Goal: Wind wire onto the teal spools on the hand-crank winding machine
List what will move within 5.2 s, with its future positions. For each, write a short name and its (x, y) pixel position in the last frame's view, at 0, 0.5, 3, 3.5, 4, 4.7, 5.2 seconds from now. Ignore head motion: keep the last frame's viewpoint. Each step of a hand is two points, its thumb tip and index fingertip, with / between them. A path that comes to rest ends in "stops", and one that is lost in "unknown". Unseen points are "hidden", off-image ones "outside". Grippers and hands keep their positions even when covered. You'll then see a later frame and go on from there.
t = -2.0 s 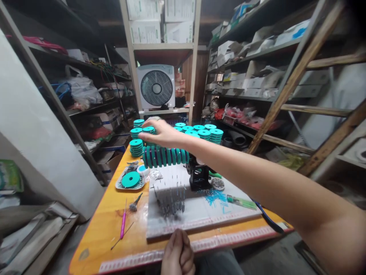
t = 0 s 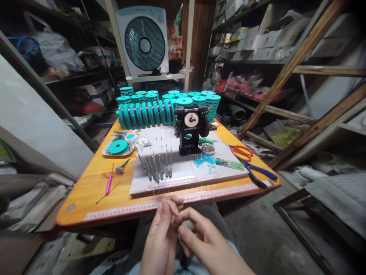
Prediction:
red-handled scissors: (241, 152) (241, 152) (238, 149) (223, 195) (203, 196) (204, 199) (191, 213)
bunch of thin purple lines with sinkers: (157, 173) (156, 171) hidden hidden (155, 164) (157, 156) (155, 155)
right hand: (178, 226)/(177, 231) (169, 239)/(173, 239) (240, 150)/(237, 144) (207, 180)/(205, 176) (179, 184)/(189, 180) (183, 187)/(189, 181) (195, 215)/(182, 186)

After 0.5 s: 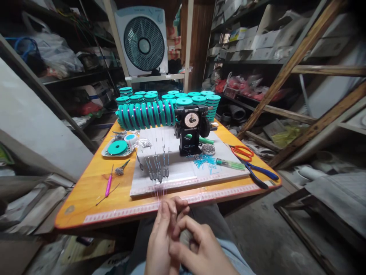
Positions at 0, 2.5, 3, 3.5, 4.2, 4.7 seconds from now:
red-handled scissors: (242, 152) (238, 149) (225, 196) (204, 197) (205, 200) (192, 214)
bunch of thin purple lines with sinkers: (156, 172) hidden hidden (155, 165) (157, 157) (155, 156)
right hand: (170, 241)/(174, 241) (241, 150)/(238, 144) (208, 181)/(206, 177) (180, 186)/(190, 181) (184, 189)/(190, 182) (196, 216)/(183, 187)

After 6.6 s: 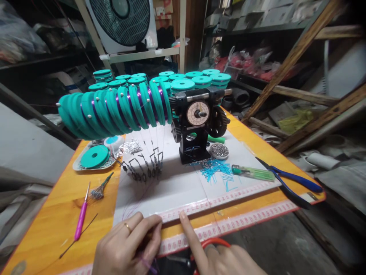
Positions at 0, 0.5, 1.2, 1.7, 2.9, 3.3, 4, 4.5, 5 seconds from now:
red-handled scissors: (201, 254) outside outside hidden (219, 267) (198, 257) stops
bunch of thin purple lines with sinkers: (143, 171) (138, 177) (136, 192) (140, 184) (144, 172) stops
left hand: (157, 230)/(160, 222) (154, 253)/(154, 252) outside (170, 261)/(177, 255) (172, 219)/(175, 219) (174, 219)/(174, 218) (165, 226)/(166, 221) (157, 230)/(158, 226) (156, 226)/(158, 223)
right hand: (204, 252)/(184, 219) outside outside unknown

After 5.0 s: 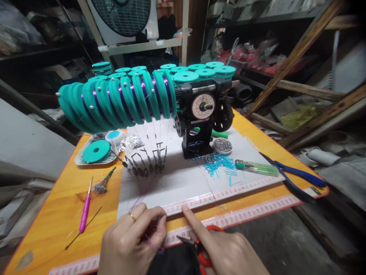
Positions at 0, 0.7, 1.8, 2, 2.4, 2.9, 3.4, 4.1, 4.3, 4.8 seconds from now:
red-handled scissors: (202, 249) outside outside outside (230, 274) outside (226, 246) (206, 249) (203, 249) (200, 242)
bunch of thin purple lines with sinkers: (146, 167) (145, 177) (145, 174) (144, 175) (146, 173) (146, 175) (145, 169) (150, 165) stops
left hand: (160, 220)/(163, 216) (163, 258)/(167, 267) (175, 254)/(181, 252) (178, 252)/(183, 251) (179, 241)/(184, 236) (182, 244)/(189, 238) (179, 232)/(185, 229) (180, 214)/(185, 211) (175, 217)/(181, 209) (166, 224)/(167, 218)
right hand: (215, 253)/(186, 207) outside/(177, 271) (190, 274)/(172, 262) (189, 265)/(183, 267) (192, 253)/(189, 250) (192, 254)/(187, 253) (195, 231)/(193, 224) (212, 247)/(191, 207) (214, 244)/(192, 208) (194, 240)/(186, 210)

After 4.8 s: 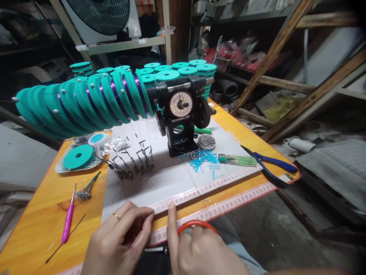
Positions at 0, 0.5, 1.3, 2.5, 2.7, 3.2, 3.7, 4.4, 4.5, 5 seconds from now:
red-handled scissors: (183, 237) (184, 232) (183, 235) outside outside outside outside (191, 248) (195, 242) (191, 246)
bunch of thin purple lines with sinkers: (132, 168) (132, 166) (131, 167) (120, 184) (122, 184) (122, 181) (124, 177) (128, 173) (130, 172) (130, 170)
left hand: (150, 224)/(152, 218) (150, 224)/(152, 215) (146, 222)/(148, 221) (143, 272)/outside (143, 270)/outside (150, 261)/(152, 261) (154, 257)/(158, 221) (160, 234)/(168, 230) (163, 227)/(169, 224) (162, 210)/(165, 207)
right hand: (177, 235)/(170, 207) (171, 233)/(171, 206) (187, 236)/(173, 206) outside outside outside outside (188, 237)/(173, 233) (191, 230)/(176, 226) (198, 239)/(174, 206)

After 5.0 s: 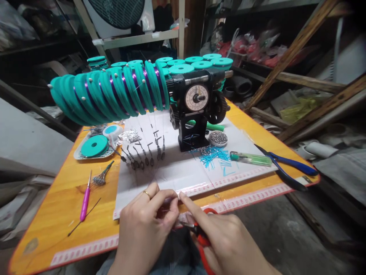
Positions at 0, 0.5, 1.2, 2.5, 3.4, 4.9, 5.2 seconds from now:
red-handled scissors: (201, 235) (195, 231) (197, 228) (188, 261) (198, 271) (211, 239) (205, 237)
bunch of thin purple lines with sinkers: (143, 160) (143, 158) (144, 158) (142, 164) (139, 166) (143, 160) (144, 159)
left hand: (173, 200)/(175, 197) (165, 207)/(168, 203) (161, 209)/(164, 204) (157, 232)/(160, 235) (164, 237)/(170, 236) (173, 199)/(176, 199) (175, 196)/(175, 197)
right hand: (207, 230)/(185, 197) (205, 230)/(183, 196) (205, 229)/(183, 196) outside/(167, 251) outside (207, 228)/(190, 207) (203, 229)/(187, 199)

